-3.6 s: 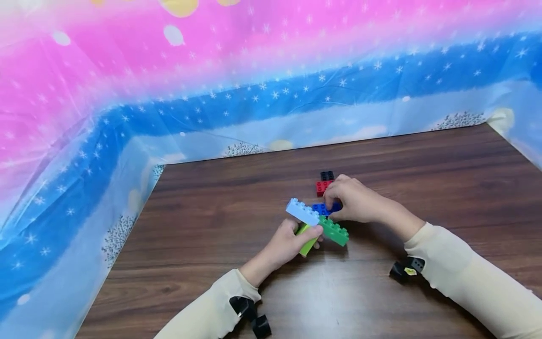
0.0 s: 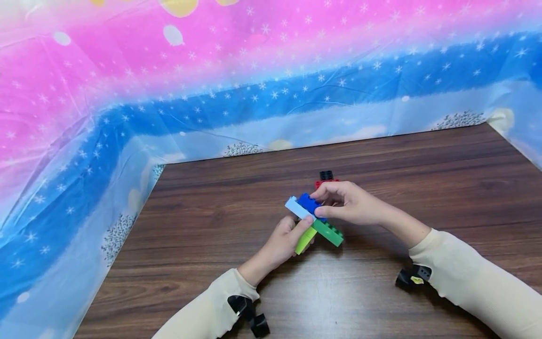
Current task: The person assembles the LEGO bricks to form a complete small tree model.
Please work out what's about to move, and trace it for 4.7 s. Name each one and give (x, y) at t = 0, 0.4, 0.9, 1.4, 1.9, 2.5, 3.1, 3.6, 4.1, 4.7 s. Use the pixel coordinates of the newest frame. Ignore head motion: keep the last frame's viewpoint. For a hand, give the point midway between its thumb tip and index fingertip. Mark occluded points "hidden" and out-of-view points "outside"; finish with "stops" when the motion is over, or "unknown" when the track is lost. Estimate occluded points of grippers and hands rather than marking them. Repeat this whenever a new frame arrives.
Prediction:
right hand: (308, 206) (307, 207) (306, 206) (307, 207) (308, 208) (306, 209) (307, 209) (307, 210) (313, 189) (332, 201)

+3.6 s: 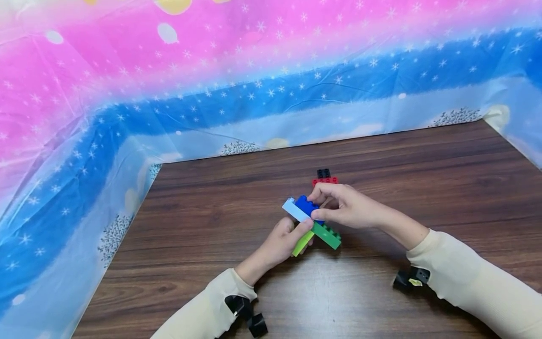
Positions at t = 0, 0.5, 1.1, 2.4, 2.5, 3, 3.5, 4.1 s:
small orange LEGO brick: hidden hidden (341, 195) (333, 208) (331, 210) (326, 215) stops
right hand: (304, 208) (310, 188) (329, 199) (327, 208) (326, 209) (321, 213) stops

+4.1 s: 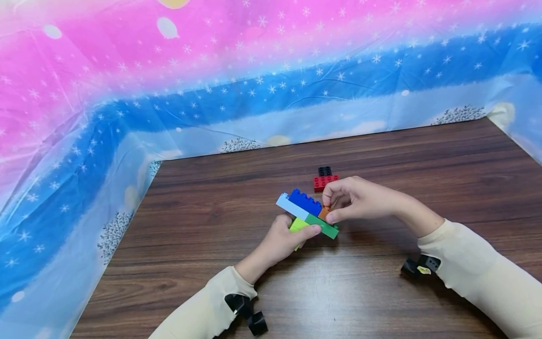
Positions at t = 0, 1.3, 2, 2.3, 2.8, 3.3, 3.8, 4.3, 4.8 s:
right hand: (320, 213) (318, 212) (309, 208) (309, 210) (312, 212) (314, 215) stops

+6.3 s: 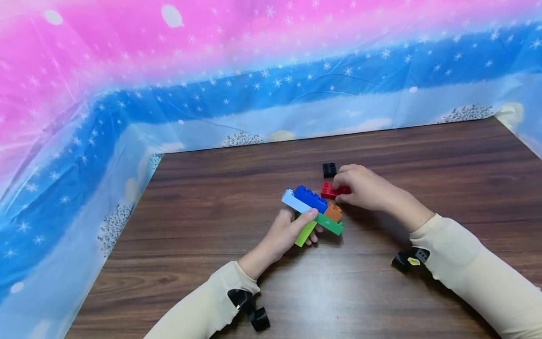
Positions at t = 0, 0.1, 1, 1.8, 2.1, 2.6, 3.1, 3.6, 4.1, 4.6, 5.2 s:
red LEGO brick: (334, 190) (334, 192) (325, 191) (324, 195) (324, 195) (323, 197) (321, 195) stops
right hand: (326, 195) (327, 197) (315, 184) (313, 191) (314, 192) (314, 194) (311, 192) stops

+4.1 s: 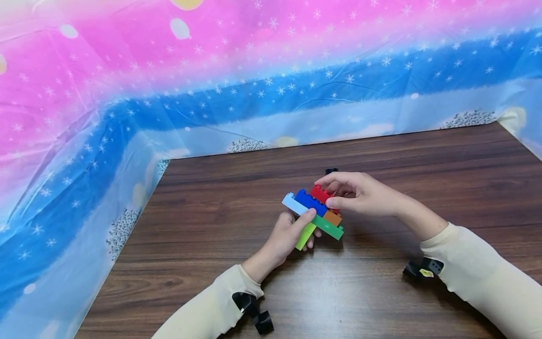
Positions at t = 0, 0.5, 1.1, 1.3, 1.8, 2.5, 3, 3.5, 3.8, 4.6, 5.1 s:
small black LEGO brick: (331, 171) (331, 171) (331, 171) (331, 171) (331, 171) (331, 171) (331, 171) (331, 171) (334, 182) (336, 187) (331, 191)
right hand: (314, 195) (315, 198) (312, 197) (311, 197) (314, 199) (313, 200) (312, 204) (316, 170) (323, 187) (328, 186) (324, 193)

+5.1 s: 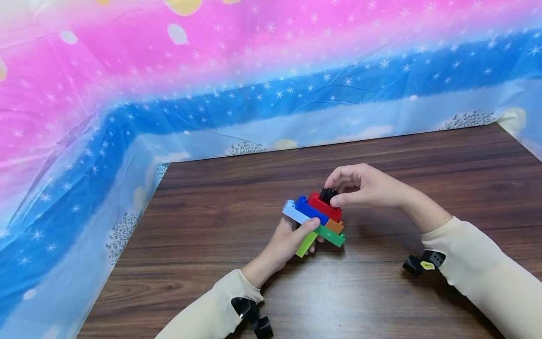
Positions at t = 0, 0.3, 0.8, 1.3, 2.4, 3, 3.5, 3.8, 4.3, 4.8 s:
right hand: (322, 196) (321, 196) (321, 195) (321, 196) (320, 197) (318, 196) (318, 195) (317, 195) (318, 197) (313, 189)

